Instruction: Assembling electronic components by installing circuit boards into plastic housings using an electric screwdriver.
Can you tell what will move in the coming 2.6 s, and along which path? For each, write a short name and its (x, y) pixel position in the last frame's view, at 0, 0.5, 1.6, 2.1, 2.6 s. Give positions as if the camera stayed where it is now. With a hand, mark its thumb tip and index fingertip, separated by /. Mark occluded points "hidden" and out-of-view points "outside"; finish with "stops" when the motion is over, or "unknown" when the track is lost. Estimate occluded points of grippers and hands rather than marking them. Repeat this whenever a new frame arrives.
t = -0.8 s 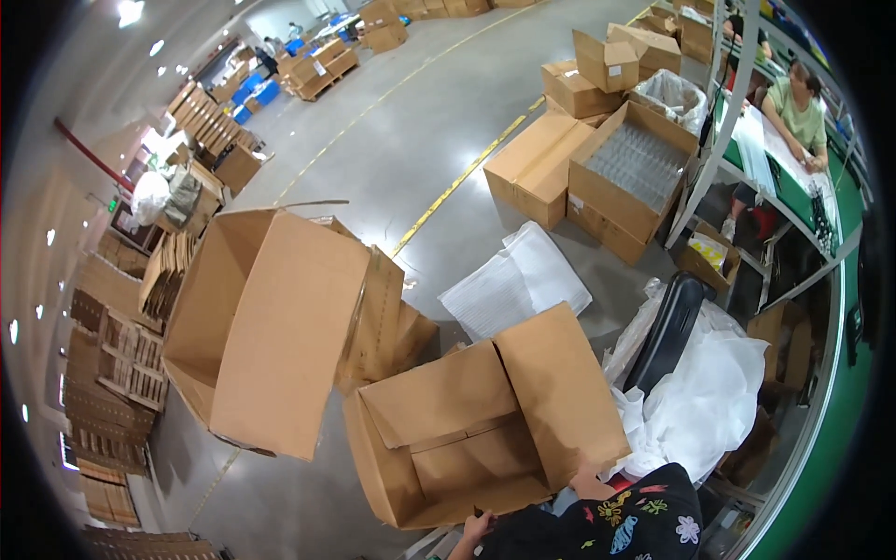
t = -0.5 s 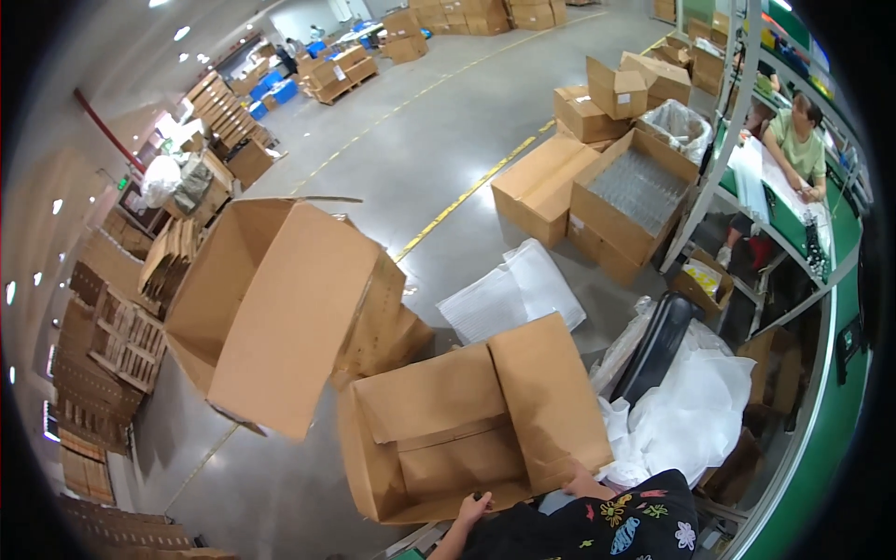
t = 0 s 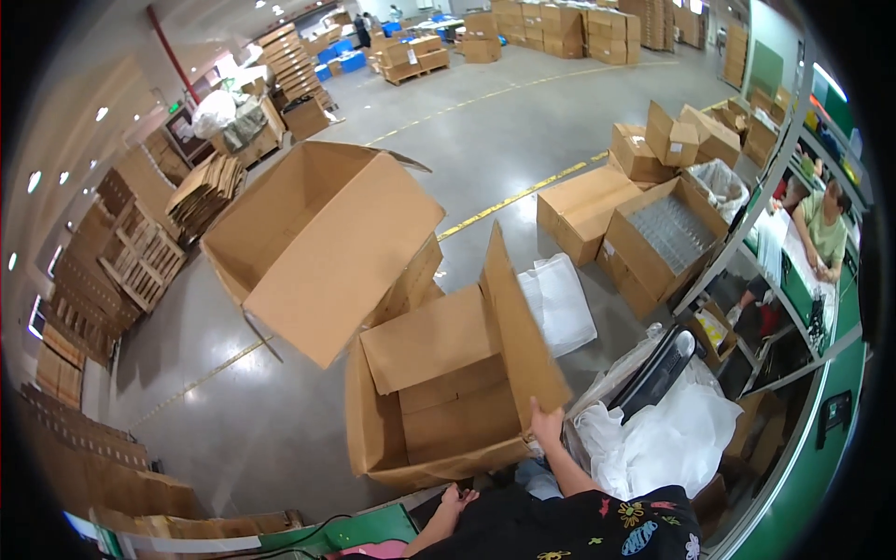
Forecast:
open empty cardboard box: (445, 385) (487, 342) (294, 203) stops
black plastic housing: (655, 374) (655, 374) (655, 374) (687, 368) (693, 354)
small dark hand tool: (463, 493) hidden (290, 383) (378, 405) (467, 417)
left hand: (452, 482)/(460, 486) (491, 449)/(506, 444) (291, 377)/(303, 379) (454, 466)/(449, 474) (480, 420)/(475, 427)
right hand: (535, 398)/(540, 393) (542, 430)/(553, 403) (573, 388)/(581, 380) (661, 396)/(679, 399) (685, 381)/(688, 389)

